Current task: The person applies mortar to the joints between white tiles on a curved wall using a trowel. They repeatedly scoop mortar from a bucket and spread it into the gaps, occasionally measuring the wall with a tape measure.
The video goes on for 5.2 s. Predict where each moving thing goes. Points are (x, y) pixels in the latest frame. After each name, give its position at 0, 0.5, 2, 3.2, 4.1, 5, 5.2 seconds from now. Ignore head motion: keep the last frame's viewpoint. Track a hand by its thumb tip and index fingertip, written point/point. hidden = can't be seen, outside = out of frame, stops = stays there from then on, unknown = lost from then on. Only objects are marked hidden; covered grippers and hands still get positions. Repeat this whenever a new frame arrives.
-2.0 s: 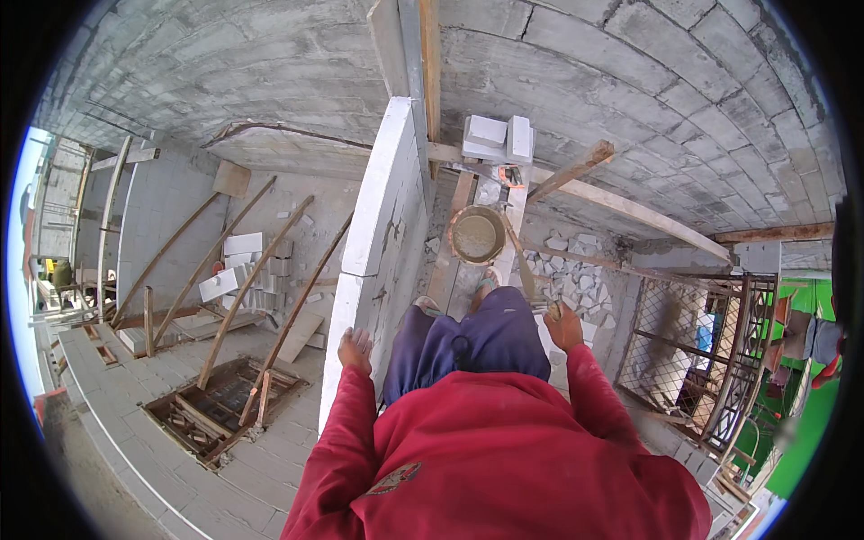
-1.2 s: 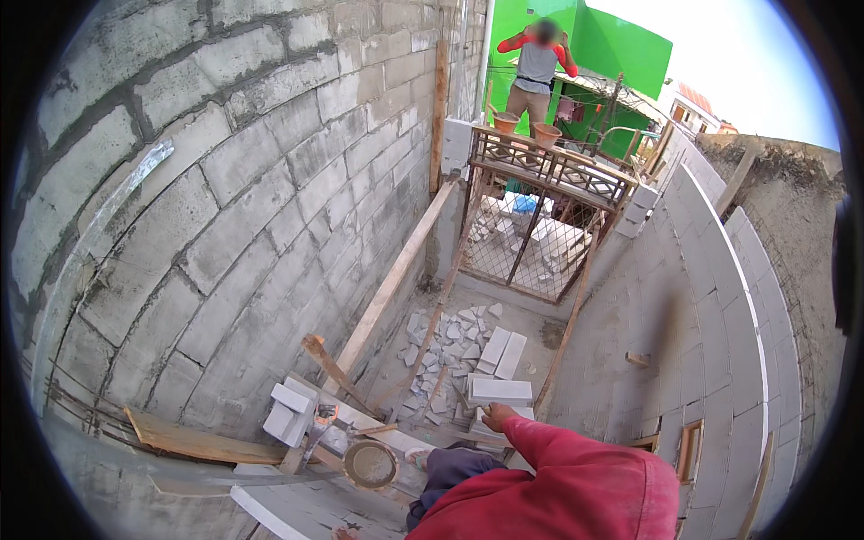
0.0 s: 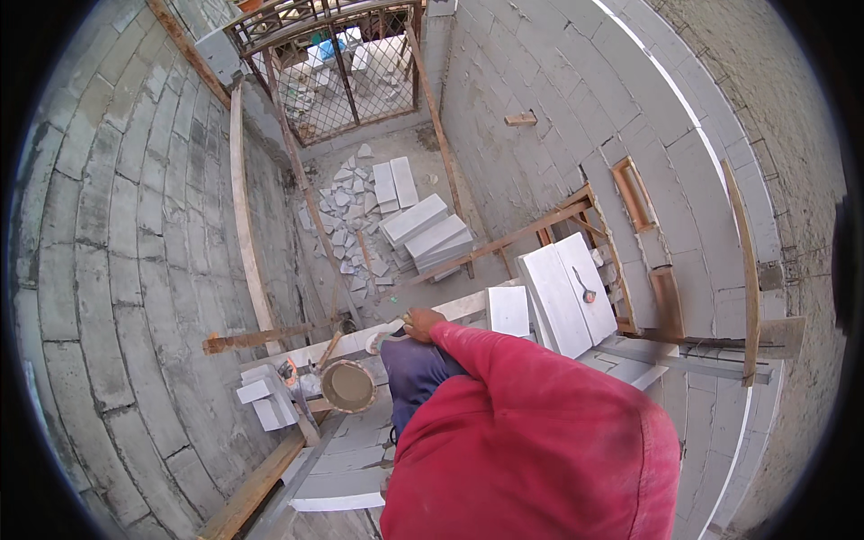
wooden-handled pointed trowel: (393, 325) (429, 304) (388, 321) (385, 324) (368, 356) hidden hidden
left hand: (383, 473)/(381, 469) (367, 468)/(366, 463) (398, 449)/(400, 445) (403, 451)/(404, 448) (532, 455)/(531, 450) (485, 299)/(485, 295) (495, 275)/(493, 272)
right hand: (406, 328)/(412, 318) (441, 321)/(451, 313) (403, 332)/(399, 325) (399, 332)/(395, 328) (371, 360)/(361, 355) (383, 449)/(377, 443) (454, 448)/(443, 442)

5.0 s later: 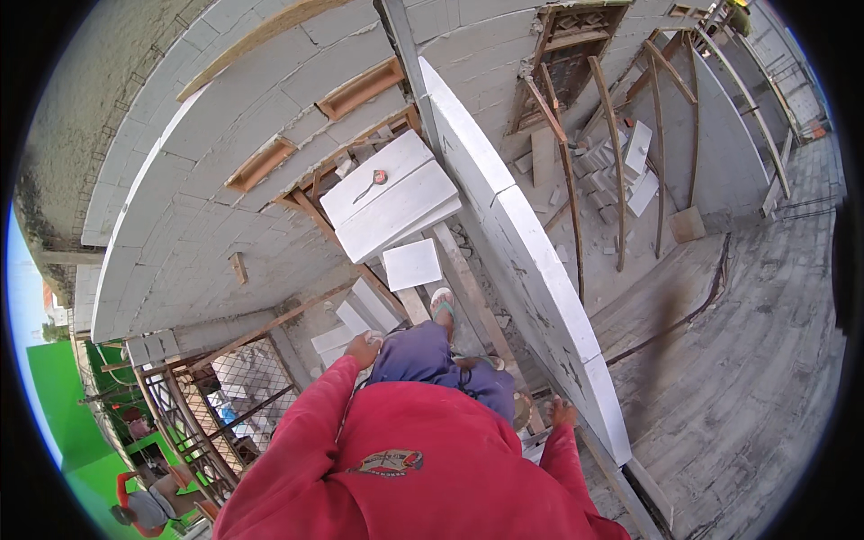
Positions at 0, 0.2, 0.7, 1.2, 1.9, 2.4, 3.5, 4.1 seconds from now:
small white block offcut: (346, 167) (346, 167) (346, 167) (346, 167) (346, 167) (351, 174) (352, 288) hidden
left hand: (377, 341)/(376, 335) (352, 337)/(353, 333) (377, 410)/(382, 409) (403, 369)/(404, 369) (416, 335)/(428, 349) (407, 308)/(422, 314) (430, 366)/(430, 369) (432, 409)/(435, 407)
right hand: (556, 395)/(551, 400) (550, 330)/(545, 340) (476, 225)/(477, 229) (388, 193)/(390, 185) (365, 170)/(356, 159) (363, 174)/(353, 163) (342, 287)/(350, 277) (160, 459)/(164, 450)

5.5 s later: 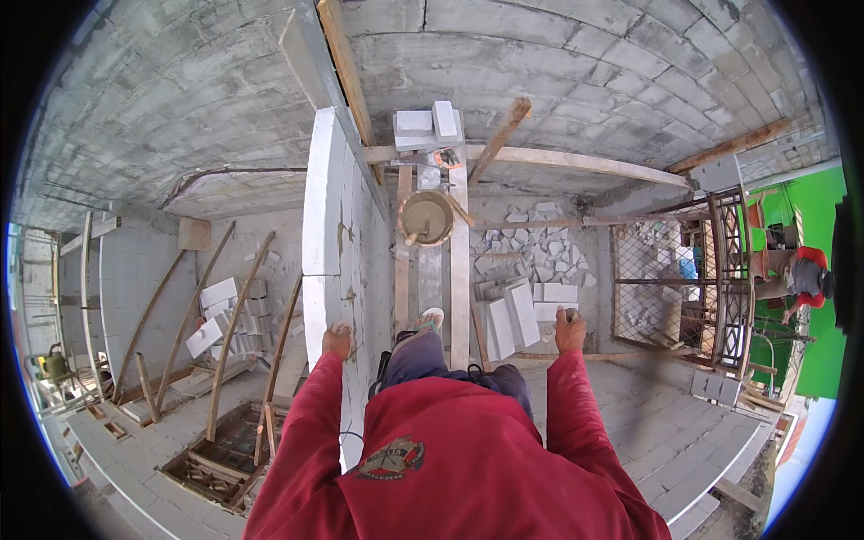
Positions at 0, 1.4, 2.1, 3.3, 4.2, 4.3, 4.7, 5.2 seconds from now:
orange tape measure with yellow blade: (430, 464) (430, 464) (430, 464) (430, 464) (438, 459) (439, 458) (410, 415) (397, 395)
left hand: (348, 328)/(349, 327) (336, 340)/(337, 341) (373, 307)/(372, 311) (453, 419)/(459, 420) (440, 452)/(442, 458) (441, 449)/(442, 455) (426, 398)/(414, 405) (423, 381)/(394, 377)
right hand: (560, 310)/(559, 319) (481, 262)/(486, 268) (447, 194)/(454, 198) (469, 226)/(471, 218) (421, 275)/(429, 264) (417, 282)/(425, 272) (427, 346)/(433, 337) (414, 376)/(421, 367)

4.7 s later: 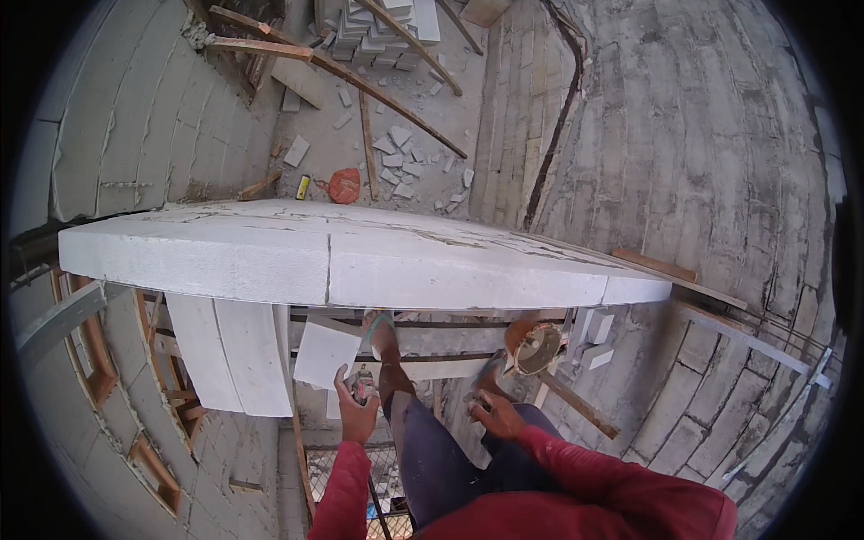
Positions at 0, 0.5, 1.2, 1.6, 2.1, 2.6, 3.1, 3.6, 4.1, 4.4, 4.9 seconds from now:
wooden-handled pointed trowel: (527, 347) (527, 347) (527, 347) (527, 347) (527, 347) (527, 347) (510, 334) (526, 364) (532, 369) (536, 369) (550, 405)
orange tape measure with yellow blade: (360, 391) (582, 464) (656, 460) (645, 444) (641, 436) (602, 391) (529, 396) (532, 406) stops
left hand: (375, 396)/(347, 367) (495, 457)/(489, 413) (568, 415)/(555, 412) (607, 427)/(599, 431) (626, 429)/(619, 434) (592, 378)/(583, 382) (531, 389)/(523, 395) (532, 400)/(522, 405) stops
right hand: (471, 406)/(470, 403) (493, 441)/(486, 433) (675, 396)/(666, 387) (632, 416)/(616, 409) (630, 414)/(612, 403) (549, 415)/(542, 414) (503, 318)/(485, 315) (493, 373)/(498, 375) (504, 396)/(510, 388) (508, 395)/(512, 387) (530, 423)/(517, 423)

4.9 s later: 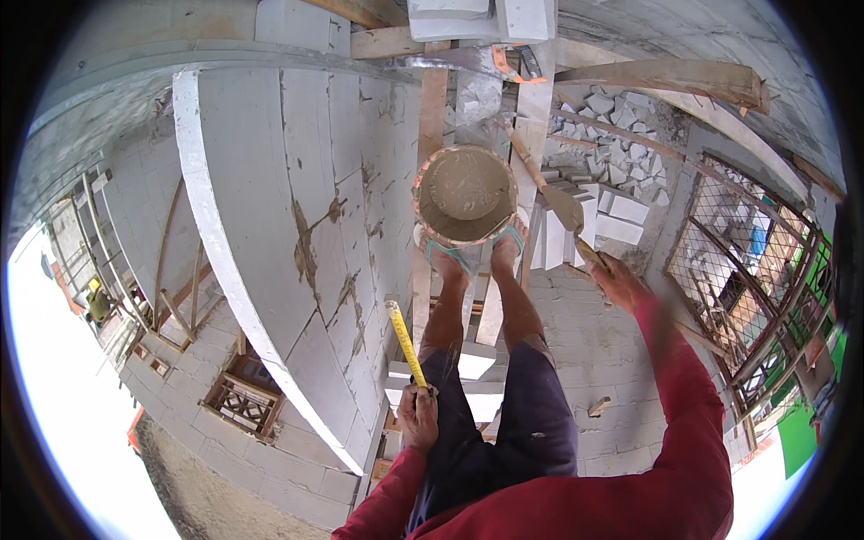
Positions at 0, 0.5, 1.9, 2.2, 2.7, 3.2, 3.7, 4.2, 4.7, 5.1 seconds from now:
wooden-handled pointed trowel: (571, 221) (390, 239) (358, 242) (348, 209) (342, 227) (345, 226) (339, 253) (344, 229) (368, 291) (361, 304)
orange tape measure with yellow blade: (424, 396) (408, 398) (395, 399) (395, 402) (398, 401) (398, 402) (400, 403) (401, 405) (402, 407) (403, 413)
left hand: (422, 390)/(430, 393) (405, 392)/(413, 394) (394, 397)/(402, 395) (395, 397)/(402, 395) (396, 398)/(402, 396) (397, 399)/(405, 396) (400, 399)/(407, 398) (400, 400)/(408, 397) (403, 404)/(409, 400) (404, 411)/(408, 405)
right hand: (589, 265)/(589, 266) (393, 282)/(400, 275) (369, 262)/(369, 272) (363, 231)/(362, 241) (358, 251)/(367, 250) (357, 250)/(361, 257) (355, 277)/(364, 271) (356, 251)/(359, 261) (381, 305)/(381, 316) (372, 321)/(377, 329)

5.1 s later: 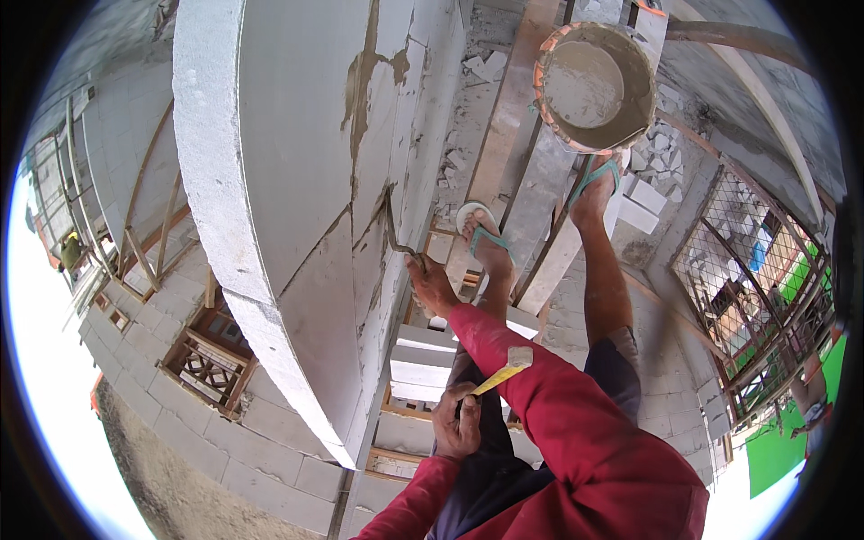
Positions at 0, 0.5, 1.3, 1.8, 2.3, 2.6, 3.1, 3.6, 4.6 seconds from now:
wooden-handled pointed trowel: (393, 232) (408, 236) (385, 255) (391, 259) (451, 264) (546, 170) hidden hidden (346, 279)
orange tape measure with yellow blade: (466, 402) (468, 406) (472, 407) (468, 404) (465, 388) (453, 394) (461, 400) (457, 407) (457, 426)
left hand: (470, 400)/(473, 389) (471, 403)/(475, 396) (479, 402)/(480, 396) (474, 400)/(477, 396) (470, 383)/(476, 382) (456, 385)/(462, 387) (440, 389)/(444, 384) (437, 399)/(436, 395) (452, 415)/(454, 410)
right hand: (406, 260)/(409, 273) (419, 257)/(418, 273) (397, 282)/(409, 286) (408, 285)/(419, 295) (460, 287)/(469, 277) (572, 206)/(595, 187) (563, 216)/(570, 202) (552, 230)/(565, 207) (374, 324)/(378, 299)

